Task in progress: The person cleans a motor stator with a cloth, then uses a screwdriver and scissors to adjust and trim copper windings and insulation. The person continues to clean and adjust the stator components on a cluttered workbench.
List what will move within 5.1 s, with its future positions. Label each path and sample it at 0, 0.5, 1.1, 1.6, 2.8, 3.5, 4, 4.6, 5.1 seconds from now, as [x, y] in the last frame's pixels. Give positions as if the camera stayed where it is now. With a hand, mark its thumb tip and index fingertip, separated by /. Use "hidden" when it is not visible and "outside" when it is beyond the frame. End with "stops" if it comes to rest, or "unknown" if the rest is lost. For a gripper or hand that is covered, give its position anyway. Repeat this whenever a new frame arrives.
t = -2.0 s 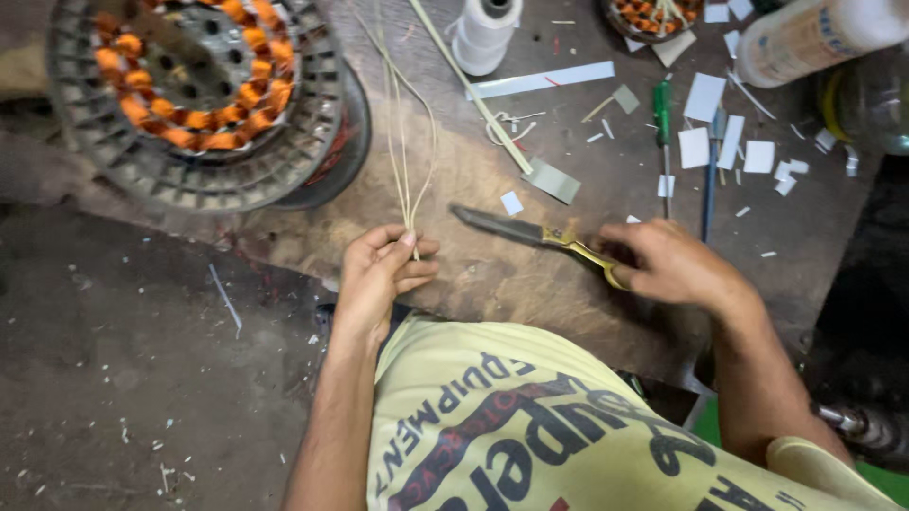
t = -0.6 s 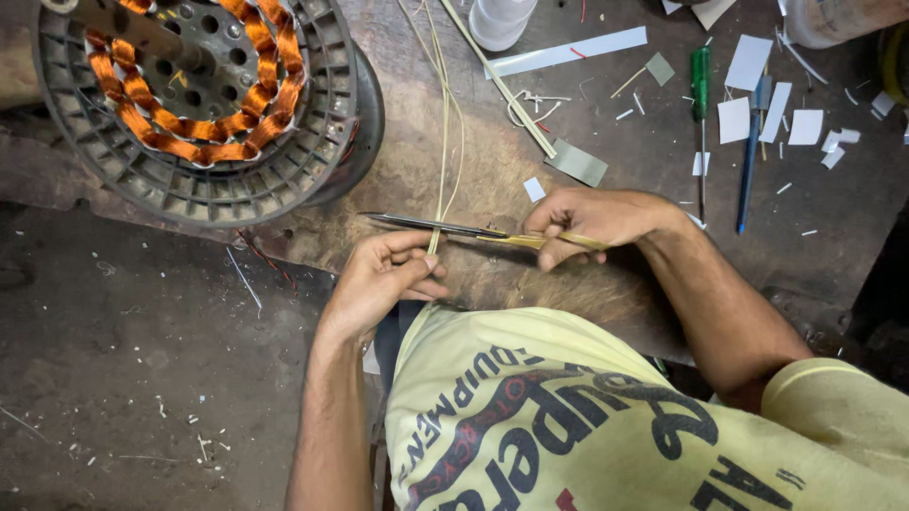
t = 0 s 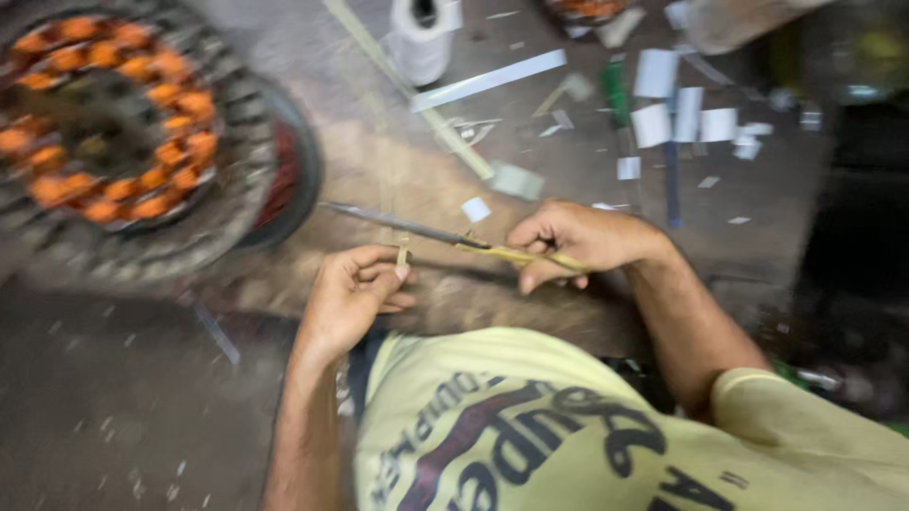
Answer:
brass-handled scissors: [472, 244] [539, 274] [528, 206] stops
bunch of short cream sleeve pieces: [403, 258] [548, 148] stops
single short cream insulation sleeve: hidden hidden hidden hidden [370, 275] [494, 234] [568, 118] [575, 274] [587, 276]
large copper-wound stator with shaft: [108, 121] [108, 121] [108, 121] [189, 161] [260, 280] stops
gray ribbed plastic wire spool: [121, 142] [121, 142] [121, 142] [179, 185] [248, 283] stops
left hand: [407, 264]/[412, 251] [466, 159]/[472, 128] [200, 289]/[152, 257] [178, 284]/[95, 238] [371, 389]/[370, 365] [431, 327]/[421, 307] [429, 378]/[416, 366] [444, 410]/[413, 398] [446, 413]/[415, 401]
right hand: [518, 296]/[535, 285] [570, 331]/[568, 317] [574, 118]/[558, 100] [483, 172]/[450, 133] [399, 292]/[362, 296] [486, 289]/[495, 285] [604, 202]/[594, 166] [581, 287]/[598, 229] [593, 281]/[603, 217]

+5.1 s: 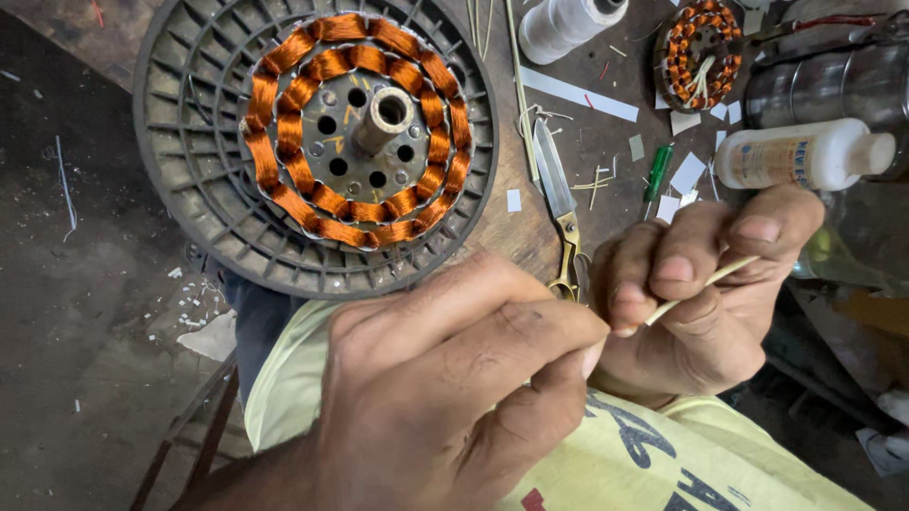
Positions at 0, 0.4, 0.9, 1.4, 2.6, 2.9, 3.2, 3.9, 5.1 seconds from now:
single short cream insulation sleeve: [702, 290] [709, 294] [715, 287] [713, 288] [663, 236] [635, 239] [643, 203] [587, 197] [448, 325]
left hand: [578, 350]/[588, 322] [577, 350]/[593, 322] [575, 348]/[592, 319] [580, 351]/[593, 320] [482, 277]/[506, 248] [505, 273]/[527, 234] [530, 268]/[522, 205] [467, 235]/[482, 195] [453, 336]/[441, 324]
right hand: [706, 296]/[753, 245] [707, 302]/[764, 252] [705, 302]/[790, 247] [705, 303]/[779, 248] [642, 248]/[712, 191] [616, 245]/[686, 179] [625, 208]/[693, 159] [551, 206]/[605, 161] [501, 317]/[525, 327]

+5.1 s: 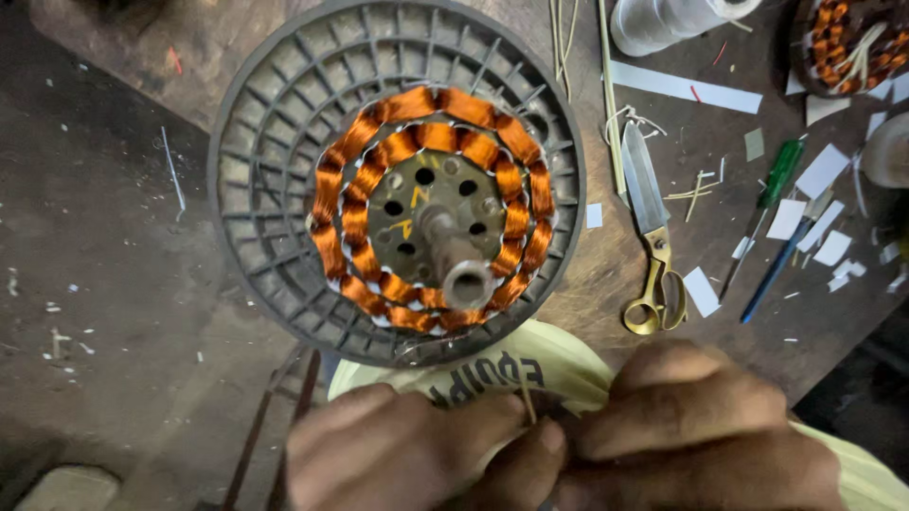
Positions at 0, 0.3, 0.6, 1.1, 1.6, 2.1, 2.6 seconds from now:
single short cream insulation sleeve: [527, 400] [486, 310] [484, 304] [481, 294] [478, 284] hidden hidden
left hand: [534, 433]/[521, 423] [477, 345]/[481, 328] [493, 348]/[489, 306] [468, 356]/[421, 318] [448, 396]/[436, 385] [360, 493]/[355, 404] [447, 340]/[479, 317]
right hand: [594, 459]/[621, 464] [580, 400]/[568, 435] [598, 444]/[597, 452] [758, 286]/[767, 267] [529, 309]/[519, 283] [493, 280]/[470, 286] [627, 473]/[610, 477]

